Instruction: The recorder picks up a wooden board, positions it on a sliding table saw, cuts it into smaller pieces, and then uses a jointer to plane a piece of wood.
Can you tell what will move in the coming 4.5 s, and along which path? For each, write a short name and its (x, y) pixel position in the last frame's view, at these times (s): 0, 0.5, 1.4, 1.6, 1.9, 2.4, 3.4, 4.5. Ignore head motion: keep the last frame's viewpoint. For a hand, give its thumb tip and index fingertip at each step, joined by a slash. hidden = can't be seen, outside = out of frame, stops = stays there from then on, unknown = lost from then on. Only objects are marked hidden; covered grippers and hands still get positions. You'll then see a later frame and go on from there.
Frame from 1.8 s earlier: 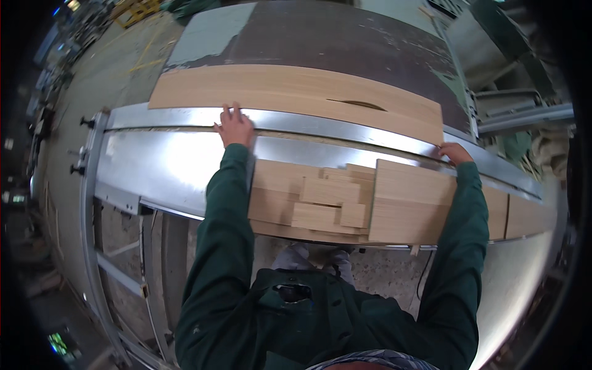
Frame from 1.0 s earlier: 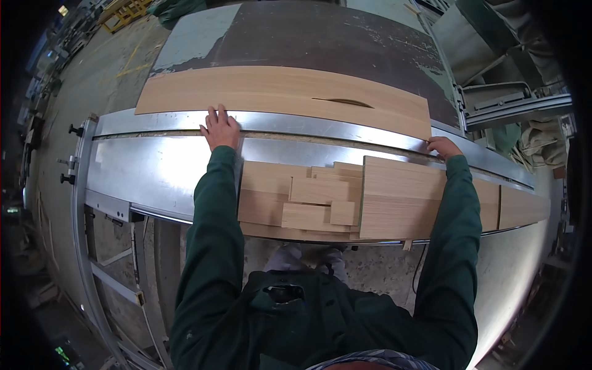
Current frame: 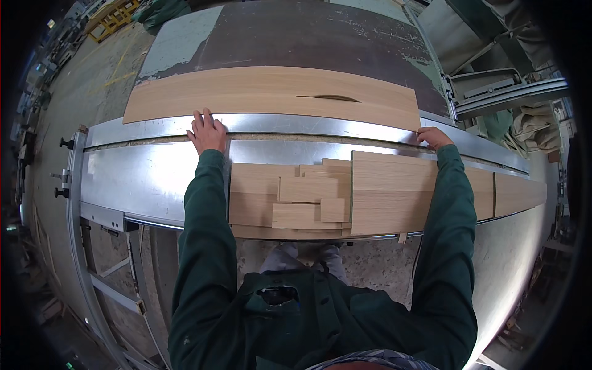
right hand: (419, 138)/(417, 138) (419, 139)/(417, 139) (419, 137)/(419, 140) (419, 137)/(419, 140) (419, 137)/(419, 140) (419, 137)/(419, 140) (369, 311)/(366, 306) (439, 316)/(435, 316)

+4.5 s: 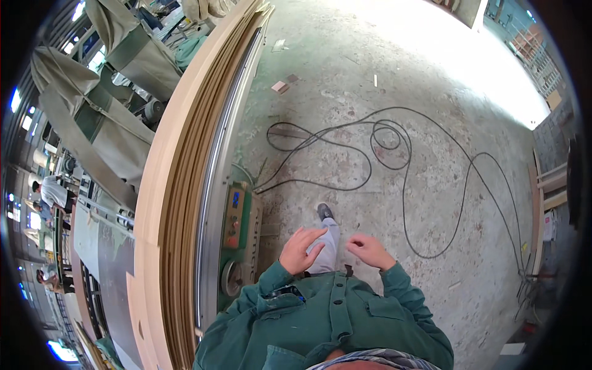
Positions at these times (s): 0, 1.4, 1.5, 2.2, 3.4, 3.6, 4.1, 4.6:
left hand: (322, 245)/(325, 230) (256, 2)/outside (255, 1)/outside (241, 10)/(233, 13) (240, 10)/(243, 11) (238, 10)/(242, 11) (192, 26)/(194, 27) (166, 55)/(166, 58)
right hand: (349, 249)/(351, 250) (357, 50)/(358, 53) (359, 56)/(361, 58) (324, 32)/(326, 33) (236, 36)/(237, 36) (228, 42)/(229, 42) (219, 57)/(220, 58) (202, 71)/(202, 72)

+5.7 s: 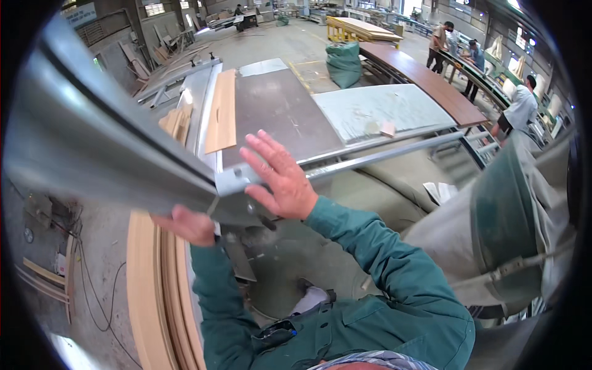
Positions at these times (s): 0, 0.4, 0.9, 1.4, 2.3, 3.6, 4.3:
metal rip fence with black lever: (190, 180) (204, 124) (193, 124) (210, 136) (218, 155) (222, 156) (209, 146)
left hand: (177, 208)/(151, 196) (179, 115)/(161, 104) (258, 234)/(247, 226) (253, 231)/(241, 220) (284, 209)/(278, 199) (287, 204)/(287, 212) (270, 200)/(273, 203)
right hand: (255, 192)/(249, 155) (221, 114)/(226, 107) (231, 80)/(238, 82) (244, 107)/(251, 108) (246, 110)/(251, 110) (245, 111)/(251, 111) (242, 112)/(250, 113)

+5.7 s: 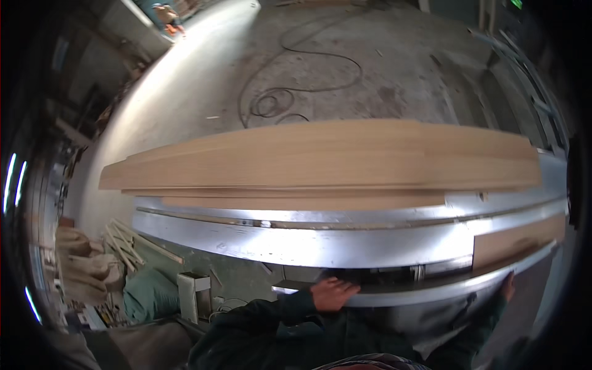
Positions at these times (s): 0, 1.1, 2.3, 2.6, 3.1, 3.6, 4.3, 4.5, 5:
metal rip fence with black lever: (430, 301) (435, 289) (441, 292) (443, 290) (444, 286) stops
left hand: (344, 297)/(357, 287) (345, 291)/(356, 281) (337, 294)/(353, 280) (337, 293)/(353, 280) (335, 288)/(352, 275) (337, 287)/(353, 274) stops
right hand: (513, 272)/(510, 275) (511, 262)/(508, 266) (515, 265)/(512, 272) (512, 266)/(510, 273) (514, 263)/(511, 270) stops

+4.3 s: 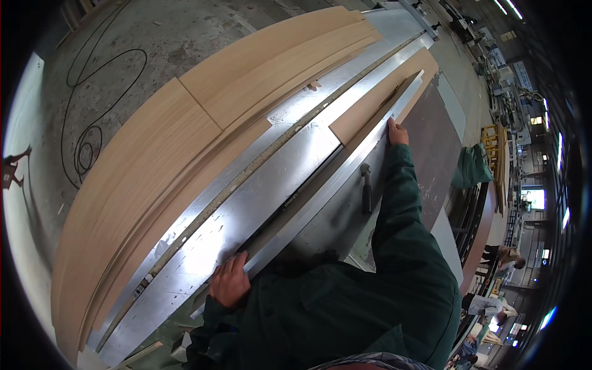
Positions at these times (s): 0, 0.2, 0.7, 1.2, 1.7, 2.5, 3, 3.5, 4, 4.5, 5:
left hand: (243, 273)/(244, 253) (244, 273)/(243, 252) (243, 273)/(243, 252) (245, 269)/(243, 250) (245, 268)/(244, 250) (249, 268)/(244, 248) (254, 267)/(247, 247) (264, 274)/(265, 259) (288, 267)/(284, 263) (286, 279)/(284, 272) (258, 264)/(247, 246)

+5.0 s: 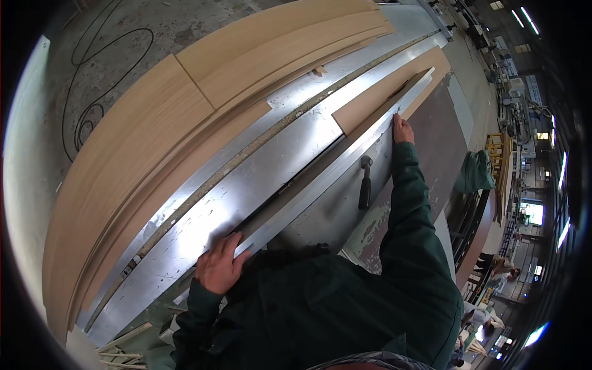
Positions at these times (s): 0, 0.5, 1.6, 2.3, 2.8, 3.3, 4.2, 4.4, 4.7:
left hand: (247, 254)/(237, 235) (245, 255)/(237, 236) (244, 255)/(237, 237) (244, 255)/(237, 236) (278, 271)/(277, 254) (285, 257)/(276, 250) (282, 256)/(278, 245) stops
right hand: (398, 115)/(398, 122) (399, 116)/(399, 122) (397, 116)/(397, 122) (396, 122)/(400, 121) (394, 132)/(406, 125) stops

